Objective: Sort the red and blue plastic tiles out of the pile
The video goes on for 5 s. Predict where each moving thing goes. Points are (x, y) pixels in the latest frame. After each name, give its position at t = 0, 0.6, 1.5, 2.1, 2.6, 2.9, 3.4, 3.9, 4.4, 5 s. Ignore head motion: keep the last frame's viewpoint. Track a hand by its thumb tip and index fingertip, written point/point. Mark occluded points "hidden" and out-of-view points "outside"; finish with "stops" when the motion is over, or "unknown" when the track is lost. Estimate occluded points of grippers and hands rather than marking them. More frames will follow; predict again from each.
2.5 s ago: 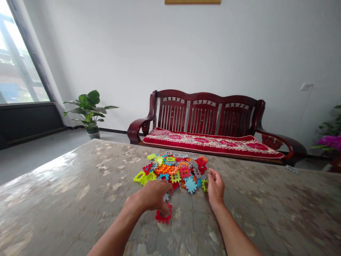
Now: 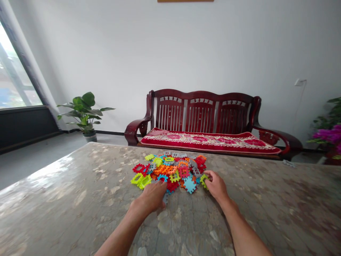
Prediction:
solid grey tile: (165, 199) (167, 198) (150, 192) stops
lime green frame tile: (204, 181) (203, 182) (217, 182) (169, 176) stops
red plastic tile: hidden hidden hidden hidden (202, 166) (203, 168) (209, 174) (208, 169) (207, 165) (167, 165)
left hand: (162, 207)/(166, 194) (166, 204)/(167, 193) (135, 165)/(131, 163) (140, 166)/(139, 164) (141, 167)/(141, 165) (142, 167)/(142, 166) (142, 167)/(142, 166) (142, 168)/(144, 167) (143, 167)/(143, 164) (144, 168)/(144, 165)
right hand: (208, 180)/(204, 173) (207, 181)/(202, 174) (214, 182)/(211, 177) (188, 163)/(185, 156) (199, 156)/(198, 154) (201, 160)/(198, 161) (205, 177)/(206, 165) unknown

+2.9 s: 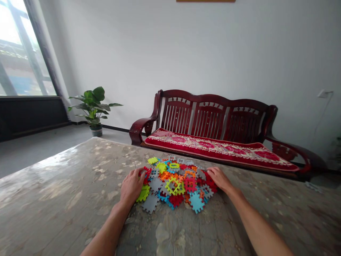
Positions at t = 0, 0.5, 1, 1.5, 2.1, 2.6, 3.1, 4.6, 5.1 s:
red plastic tile: (210, 179) (217, 187) (216, 182) (216, 177) (172, 172) (172, 171) (172, 171) hidden hidden
grey window tile: hidden (210, 205) (210, 205) (210, 205) (210, 204) (209, 204) (214, 204) (203, 239) (203, 239)
pile of colourful plastic tiles: (175, 183) (175, 183) (175, 183) (175, 183) (175, 183) (175, 183) (175, 183) (182, 189) (181, 189)
left hand: (144, 172)/(144, 169) (144, 172)/(145, 170) (144, 172)/(146, 172) (146, 172)/(146, 168) (146, 173)/(147, 169) (150, 174)/(151, 168) (153, 176)/(153, 169) (159, 176)/(162, 171) (179, 155)/(178, 152)
right hand: (209, 171)/(205, 171) (214, 192)/(214, 176) unknown

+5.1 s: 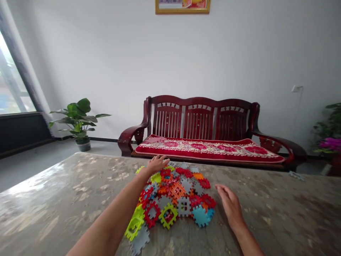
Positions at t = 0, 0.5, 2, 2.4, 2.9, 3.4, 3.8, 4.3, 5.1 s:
solid grey tile: (140, 240) (140, 240) (140, 240) (140, 240) (143, 231) stops
lime green frame tile: (168, 215) (168, 215) (168, 215) (168, 215) (168, 215) (161, 243) hidden hidden hidden
pile of colourful plastic tiles: (172, 197) (172, 199) (172, 209) (174, 208) (178, 207) (180, 208) (176, 205) (176, 202) (174, 195)
left hand: (168, 161)/(167, 158) (179, 168)/(179, 166) (150, 170)/(154, 166) (154, 174)/(154, 166) (145, 230)/(146, 192) (154, 229)/(160, 199) outside/(197, 224) outside/(203, 215) (192, 198)/(195, 181)
right hand: (218, 186)/(214, 186) (218, 185)/(212, 187) (227, 184)/(220, 186) (229, 184)/(222, 186) (230, 185)/(223, 187) (224, 189)/(220, 190) (210, 208)/(214, 218) (205, 217)/(206, 218) (208, 180)/(205, 178)

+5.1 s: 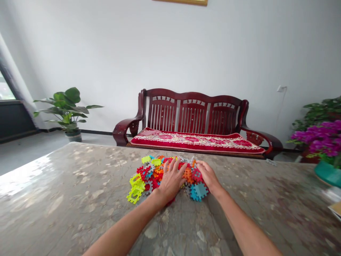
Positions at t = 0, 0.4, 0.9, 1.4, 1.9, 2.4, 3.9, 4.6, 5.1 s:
red window tile: hidden (201, 183) (201, 183) (201, 183) (202, 183) (207, 178) (214, 166) (211, 163) (211, 163)
left hand: (185, 179)/(187, 165) (147, 166)/(143, 159) (140, 169)/(140, 165) (140, 166)/(142, 164) (142, 169)/(144, 168) (143, 169)/(145, 168) (141, 170)/(144, 168) (137, 165)/(139, 166) (139, 166)/(141, 166)
right hand: (198, 164)/(196, 163) (207, 172)/(204, 170) (215, 176)/(210, 175) (208, 176)/(203, 173) (199, 187)/(200, 175) (204, 183)/(206, 172) (214, 168)/(213, 163) (205, 170)/(204, 166) (210, 166)/(207, 167)

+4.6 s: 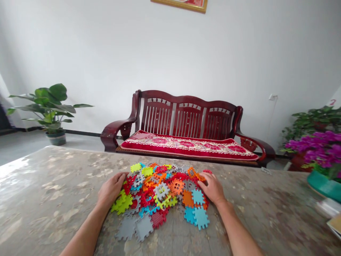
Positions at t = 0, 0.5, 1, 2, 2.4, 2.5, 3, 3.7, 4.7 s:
orange plastic tile: (200, 177) (202, 173) (194, 181) (199, 181) stops
right hand: (201, 180)/(199, 175) (206, 176)/(203, 177) (200, 186)/(196, 176) (211, 176)/(213, 166) (208, 174)/(210, 165) (207, 173)/(212, 165) (208, 174)/(211, 171) (196, 177)/(192, 175) (200, 172)/(198, 172)

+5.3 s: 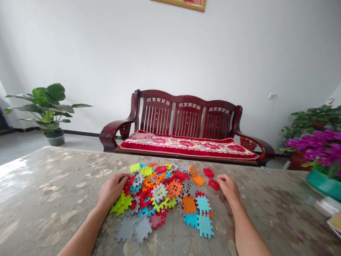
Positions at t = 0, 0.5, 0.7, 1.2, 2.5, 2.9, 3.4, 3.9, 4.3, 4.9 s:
red plastic tile: (214, 184) (213, 184) (214, 182) (211, 170) (209, 170) stops
red square frame tile: hidden hidden hidden (180, 175) (180, 175) (180, 175) (179, 175) (214, 165) (213, 169) (209, 170)
right hand: (218, 179)/(217, 179) (215, 189)/(213, 179) (213, 186)/(214, 177) (211, 171)/(214, 167) (208, 171)/(210, 168) (186, 173)/(185, 170) (181, 175)/(179, 172) (216, 168)/(216, 166) (218, 171)/(215, 167) (214, 171)/(212, 167)

